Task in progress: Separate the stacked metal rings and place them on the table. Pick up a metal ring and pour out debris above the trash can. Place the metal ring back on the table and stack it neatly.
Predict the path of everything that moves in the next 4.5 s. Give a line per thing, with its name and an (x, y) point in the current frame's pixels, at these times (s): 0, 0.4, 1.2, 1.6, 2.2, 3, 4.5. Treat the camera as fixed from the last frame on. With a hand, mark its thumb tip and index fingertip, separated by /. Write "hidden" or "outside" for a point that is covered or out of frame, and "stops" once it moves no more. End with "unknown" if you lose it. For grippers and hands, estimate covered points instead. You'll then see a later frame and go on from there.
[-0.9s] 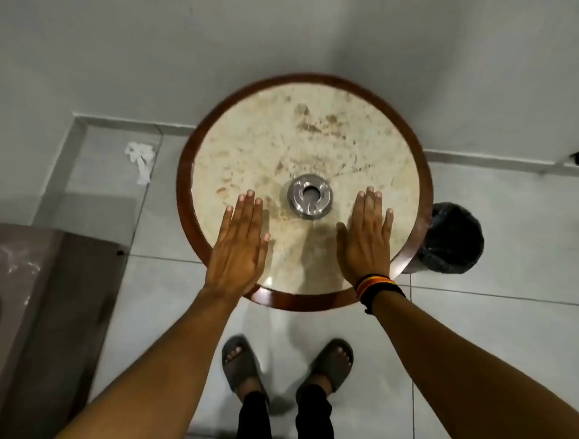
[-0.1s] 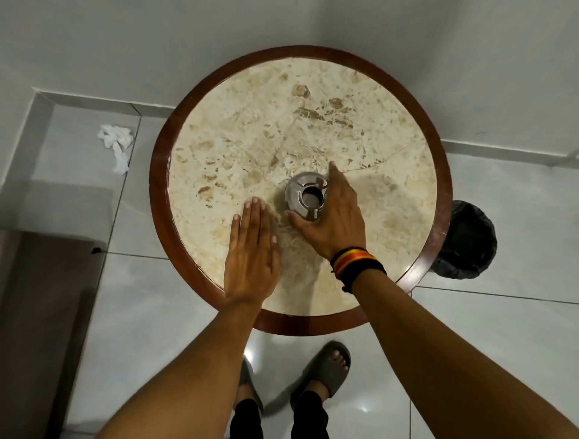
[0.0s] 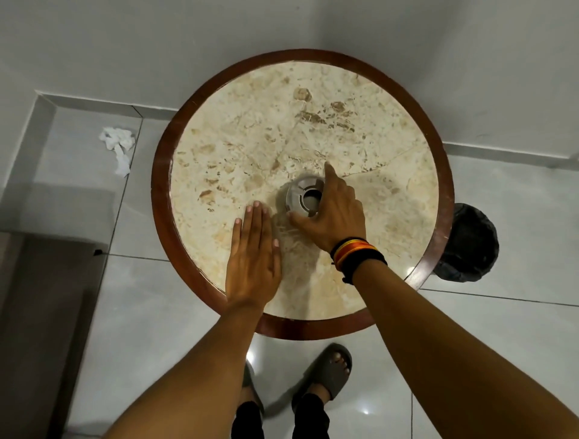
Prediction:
metal ring-shaped ashtray lid: (309, 198) (287, 190) (256, 179) stops
shallow metal ashtray bowl: hidden (306, 215) (307, 205) (332, 204) (469, 198) (464, 244) (323, 187)
left hand: (274, 240)/(261, 209) (274, 240)/(261, 211) (275, 239)/(262, 210) (274, 240)/(263, 210) (361, 241)/(362, 209) (382, 231)/(382, 203) (258, 251)/(246, 222)
right hand: (288, 210)/(329, 163) (304, 185)/(333, 143) (284, 221)/(319, 184) (317, 229)/(326, 231) (463, 226)/(463, 221) (472, 250)/(469, 245) (331, 221)/(327, 214)

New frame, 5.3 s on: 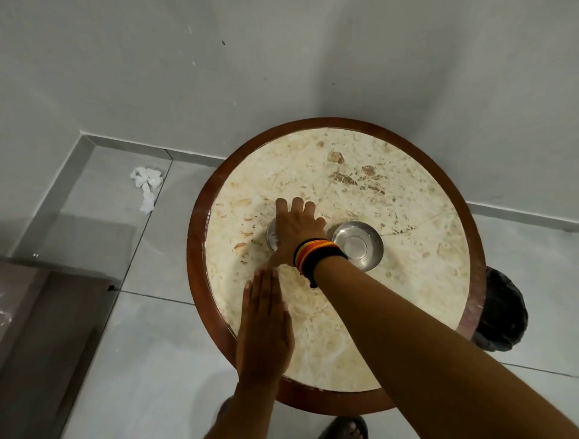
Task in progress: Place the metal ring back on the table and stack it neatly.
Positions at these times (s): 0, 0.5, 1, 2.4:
metal ring-shaped ashtray lid: (287, 236) (288, 244) (290, 248) (353, 240)
right hand: (272, 264)/(282, 210) (273, 263)/(284, 212) (279, 272)/(283, 212) (329, 235)/(366, 188)

